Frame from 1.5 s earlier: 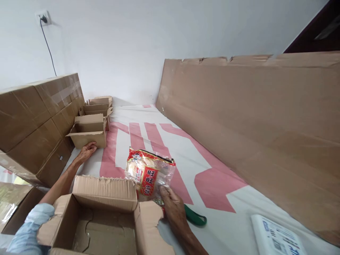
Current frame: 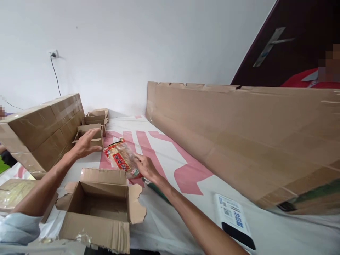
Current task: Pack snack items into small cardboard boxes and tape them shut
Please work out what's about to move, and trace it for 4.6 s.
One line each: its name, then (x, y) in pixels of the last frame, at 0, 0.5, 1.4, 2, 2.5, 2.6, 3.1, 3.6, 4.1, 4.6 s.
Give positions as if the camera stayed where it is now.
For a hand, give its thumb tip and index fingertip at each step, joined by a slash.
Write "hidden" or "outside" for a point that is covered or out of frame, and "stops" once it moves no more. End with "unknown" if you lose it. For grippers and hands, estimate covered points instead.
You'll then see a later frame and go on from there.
clear and red rice cracker bag: (123, 157) (104, 162) (90, 148) (91, 146) (88, 148) stops
small cardboard box with torn flaps: (99, 204) (99, 204) (99, 204) (99, 204) (99, 204) (99, 204) (99, 212) (98, 204) (103, 212) (102, 220)
green utility knife: (158, 191) (158, 191) (158, 191) (158, 191) (158, 191) (158, 191) (158, 191) (158, 191) (182, 206) (174, 199)
left hand: (102, 149)/(102, 132) (96, 154)/(98, 158) (85, 142)/(86, 140) (86, 145)/(87, 146) (79, 158)/(81, 155) (77, 170)/(79, 164) (79, 237)/(78, 195) (80, 231)/(78, 202) (83, 239)/(77, 204) (82, 245)/(74, 209)
right hand: (131, 157)/(132, 165) (106, 153)/(108, 155) (137, 181)/(136, 188) (137, 187)/(132, 189) (138, 195)/(134, 192) (140, 193)/(136, 186) (130, 220)/(128, 193) (130, 195)/(125, 185) (152, 191)/(149, 182) (131, 230)/(122, 200)

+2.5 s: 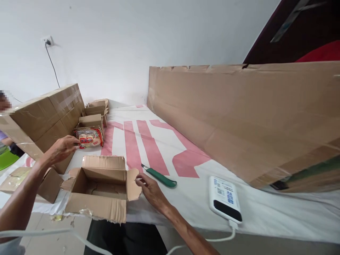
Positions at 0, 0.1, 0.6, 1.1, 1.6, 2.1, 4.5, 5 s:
small cardboard box with torn flaps: (100, 186) (100, 186) (100, 193) (100, 188) (104, 194) (102, 201) hidden hidden
green utility knife: (160, 177) (160, 177) (160, 177) (160, 177) (178, 188) (171, 182) stops
left hand: (79, 147)/(81, 145) (78, 157)/(80, 153) (84, 213)/(81, 179) (84, 209)/(81, 186) (87, 215)/(80, 188) (86, 220)/(78, 192) (85, 182)/(82, 171) (95, 176)/(95, 168)
right hand: (136, 178)/(133, 176) (138, 177)/(134, 171) (127, 198)/(126, 177) (129, 179)/(125, 170) (150, 176)/(148, 168) (129, 207)/(121, 183) unknown

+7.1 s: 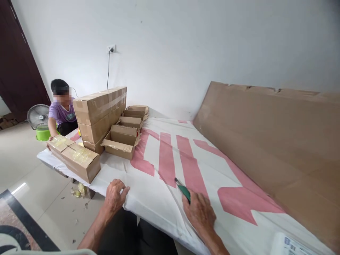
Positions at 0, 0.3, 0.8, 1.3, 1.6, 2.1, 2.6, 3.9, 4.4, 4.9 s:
green utility knife: (185, 192) (183, 191) (184, 191) (183, 189) (184, 186) (172, 179) (177, 183) (155, 179) (151, 177) (140, 173)
small cardboard box with yellowish tape: (81, 162) (81, 162) (87, 162) (93, 164) (114, 178) (141, 187) (143, 186) (135, 182) stops
left hand: (126, 186)/(126, 192) (96, 166)/(93, 160) (99, 169)/(94, 159) (84, 152)/(81, 148) (102, 168)/(97, 159) (115, 173)/(117, 169) (119, 173)/(122, 169) (118, 180)/(119, 171) stops
right hand: (185, 194)/(185, 193) (184, 194)/(185, 193) (185, 193)/(184, 191) (185, 192)/(184, 190) (182, 187)/(180, 184) (172, 183)/(167, 179) (175, 186)/(171, 181) (157, 179)/(151, 178) (152, 176)/(143, 177) (139, 173)/(149, 177)

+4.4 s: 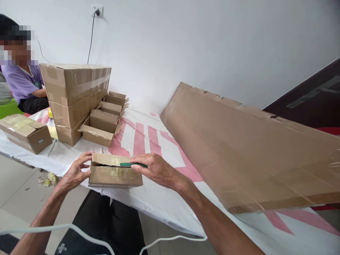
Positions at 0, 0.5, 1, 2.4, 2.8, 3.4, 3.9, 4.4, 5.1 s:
green utility knife: (130, 165) (122, 162) (144, 162) (151, 172) hidden hidden hidden hidden hidden
left hand: (96, 171)/(100, 160) (96, 169)/(99, 160) (97, 168)/(99, 159) (99, 176)/(100, 147) (98, 176)/(100, 144) (95, 173)/(102, 146) (105, 169)/(108, 150) (93, 156)/(97, 149) (99, 177)/(97, 155)
right hand: (133, 165)/(124, 166) (121, 162)/(129, 165) (144, 160)/(149, 165) (147, 171)/(145, 167) (124, 175)/(126, 144) (126, 181)/(125, 147) (124, 173)/(125, 148) (143, 163)/(139, 149) (139, 164)/(132, 159)

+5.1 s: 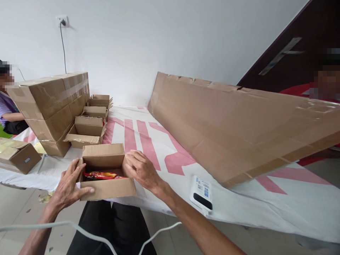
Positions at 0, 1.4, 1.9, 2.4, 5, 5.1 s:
red snack bag: (101, 175) (94, 172) (109, 156) (110, 150) (99, 141) (99, 142)
left hand: (90, 186)/(86, 164) (93, 186)/(87, 163) (91, 180)/(84, 160) (90, 159)/(85, 145) (93, 142)/(90, 150) (93, 142)/(92, 149)
right hand: (126, 164)/(120, 160) (108, 168)/(111, 174) (117, 146)/(128, 151) (117, 140)/(128, 148) unknown

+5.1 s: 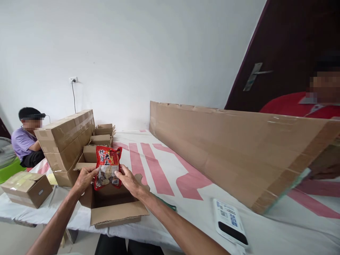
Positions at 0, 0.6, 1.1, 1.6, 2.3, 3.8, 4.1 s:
small cardboard box with yellowish tape: (113, 201) (113, 201) (117, 198) (125, 212) (124, 215) stops
red snack bag: (108, 168) (112, 149) (129, 142) (122, 153) (93, 173) (98, 171) (98, 168)
left hand: (103, 168)/(102, 175) (106, 158)/(105, 159) (109, 196)/(111, 175) (111, 196)/(114, 181) (87, 175)/(89, 176) (99, 173)/(104, 169) (100, 170)/(104, 166)
right hand: (113, 171)/(112, 166) (115, 156)/(112, 151) (128, 152)/(128, 145) (124, 163)/(123, 156) (123, 171)/(121, 165) (163, 206)/(157, 199) (164, 205)/(157, 199)

